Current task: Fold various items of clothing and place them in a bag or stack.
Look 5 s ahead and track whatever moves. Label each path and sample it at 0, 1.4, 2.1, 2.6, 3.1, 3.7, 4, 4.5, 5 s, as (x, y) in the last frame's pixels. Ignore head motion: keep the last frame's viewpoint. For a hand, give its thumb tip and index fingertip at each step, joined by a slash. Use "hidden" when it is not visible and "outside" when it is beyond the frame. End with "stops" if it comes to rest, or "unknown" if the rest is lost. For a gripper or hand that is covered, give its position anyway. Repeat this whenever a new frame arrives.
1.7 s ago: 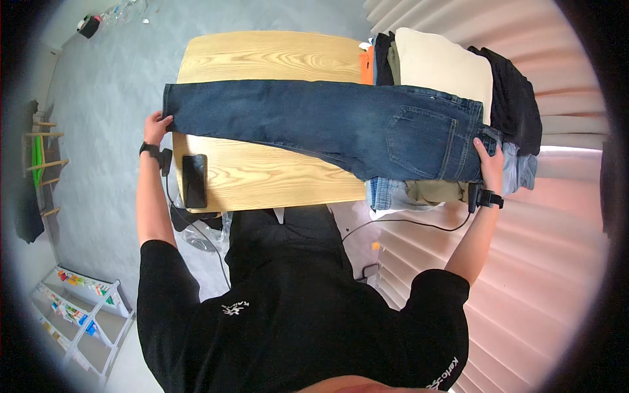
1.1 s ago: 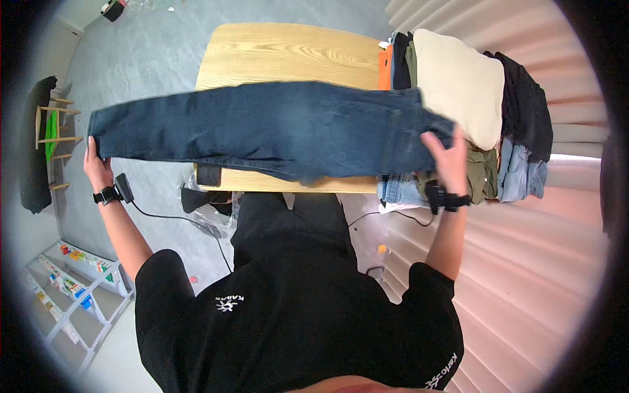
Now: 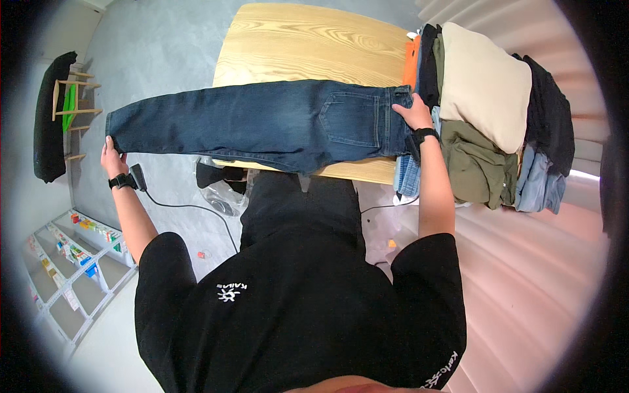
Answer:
dark blue jeans: (271, 124) (260, 118) (299, 115) (308, 118) (309, 116) (295, 116) (297, 115) (304, 108) (285, 115)
left hand: (107, 136)/(111, 137) (94, 125)/(92, 123) (284, 124)/(283, 113) (311, 100)/(309, 94) (293, 103)/(296, 80) (235, 109)/(228, 91) (233, 99)/(231, 79) (226, 102)/(219, 93) (216, 91)/(204, 96)
right hand: (396, 105)/(411, 96) (290, 162)/(286, 162) (325, 124)/(332, 119) (320, 123)/(329, 120) (348, 109)/(354, 104) (318, 116)/(338, 108) (312, 117)/(329, 110) (236, 126)/(237, 103) (286, 117)/(295, 114)

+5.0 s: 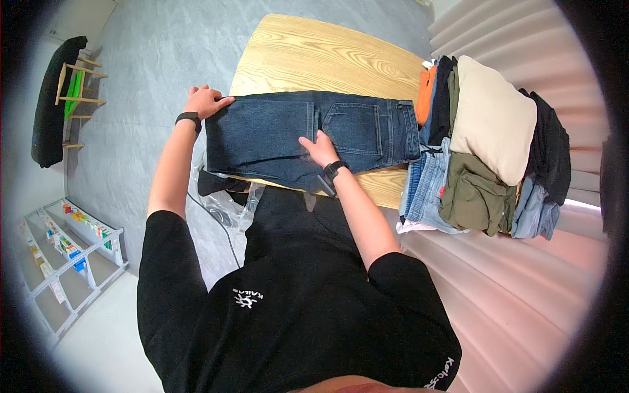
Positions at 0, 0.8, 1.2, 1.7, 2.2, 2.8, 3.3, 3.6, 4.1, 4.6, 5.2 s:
dark blue jeans: (300, 133) (314, 138) (316, 136) (363, 134) (317, 138) (311, 131) (317, 143) (336, 156) (434, 190) (497, 214) (514, 219)
left hand: (233, 101)/(219, 103) (300, 144)/(300, 125) (302, 142)/(300, 124) (351, 157)/(353, 140) (283, 117)/(293, 124) (273, 137)/(255, 127) (271, 142)/(263, 130) (287, 150)/(285, 140) (395, 164)/(397, 124) (504, 166)/(501, 142) (492, 133)/(490, 163)
right hand: (301, 135)/(309, 133) (397, 126)/(416, 117) (398, 132)/(413, 127) (440, 138)/(460, 127) (313, 143)/(313, 129) (356, 144)/(373, 133) (347, 165)/(348, 155) (359, 184)/(362, 167) (440, 237)/(439, 206) (485, 260)/(485, 236) (524, 268)/(528, 250)

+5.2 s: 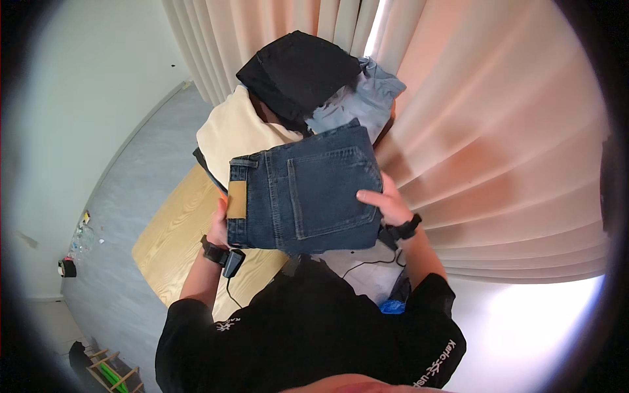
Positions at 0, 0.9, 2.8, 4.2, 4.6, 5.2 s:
dark blue jeans: (303, 191) (371, 123) (364, 121) (357, 121) stops
left hand: (219, 197)/(252, 194) (364, 150)/(362, 140) (340, 128)/(343, 130) (317, 122)/(308, 125) (316, 124)/(316, 126) (322, 129)/(307, 137)
right hand: (361, 193)/(356, 169) (402, 101)/(396, 79) (352, 116)/(341, 98) (360, 95)/(356, 75) (359, 99)/(353, 81) (387, 108)/(382, 87)

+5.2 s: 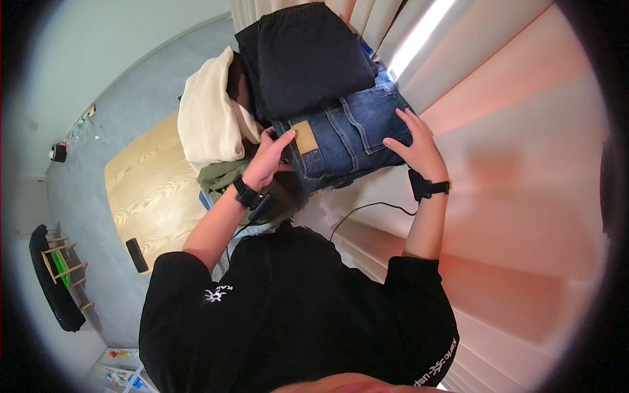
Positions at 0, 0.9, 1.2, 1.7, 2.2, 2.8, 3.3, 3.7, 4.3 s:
dark blue jeans: (344, 138) (333, 152) (333, 152) (333, 152) (333, 152) (333, 152) (333, 152) (333, 152) hidden
black garment: hidden (166, 277) (166, 277) (166, 277) (166, 277) (166, 277) (166, 277) (166, 277) (189, 283)
left hand: (293, 131)/(282, 129) (192, 278)/(197, 278) (202, 300)/(207, 301) (222, 316)/(225, 318) (195, 299)/(202, 300) (213, 306)/(213, 303) (168, 354)/(170, 353) (191, 277)/(194, 276) (198, 296)/(199, 297)
right hand: (388, 140)/(398, 111) (213, 243)/(212, 243) (187, 258)/(185, 253) (173, 243)/(156, 219) (169, 238)/(153, 215) (169, 237)/(152, 216) (169, 237)/(153, 216) (169, 236)/(152, 216) (170, 229)/(162, 212)

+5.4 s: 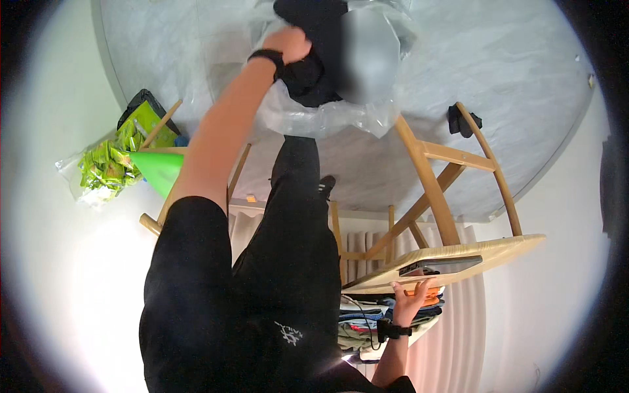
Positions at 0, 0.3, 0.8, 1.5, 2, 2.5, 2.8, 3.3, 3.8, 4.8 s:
clear plastic bag: (329, 79) (329, 79) (329, 79) (329, 79) (329, 79) (335, 89) (361, 102) (333, 76) (302, 92) (390, 144)
black garment: (316, 34) (342, 48) (340, 64) (337, 68) (322, 72) (320, 97) stops
left hand: (308, 44)/(299, 45) (321, 8)/(319, 7) (355, 68)/(346, 63) (328, 10)/outside (310, 102)/(305, 100) (375, 46)/(366, 41) (433, 139)/(439, 125) (273, 43)/(247, 25) (189, 73)/(194, 69) (477, 70)/(482, 64)

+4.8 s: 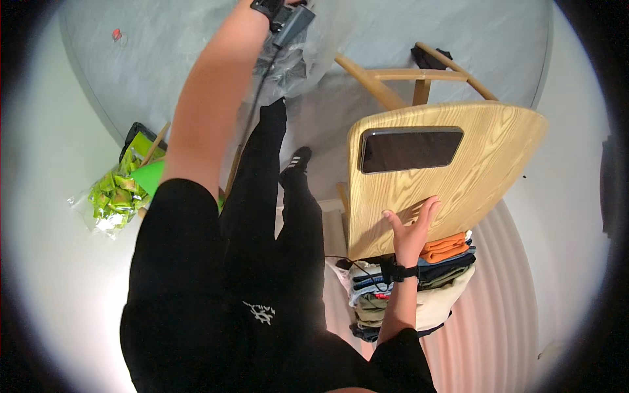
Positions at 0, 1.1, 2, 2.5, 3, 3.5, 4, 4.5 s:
clear plastic bag: (290, 49) (259, 70) (258, 63) (263, 56) (272, 63) (264, 54) stops
left hand: outside (311, 144)/(311, 134) (220, 52)/(224, 45) (218, 22)/(222, 7) (241, 93)/(243, 67) (240, 97)/(240, 90) (295, 228)/(306, 228) (379, 317)/(382, 312)
right hand: (388, 214)/(436, 196) (277, 197)/(273, 185) (342, 3)/(336, 2) outside (311, 72)/(333, 42) (299, 96)/(304, 76) (240, 300)/(244, 278) (315, 333)/(308, 316)

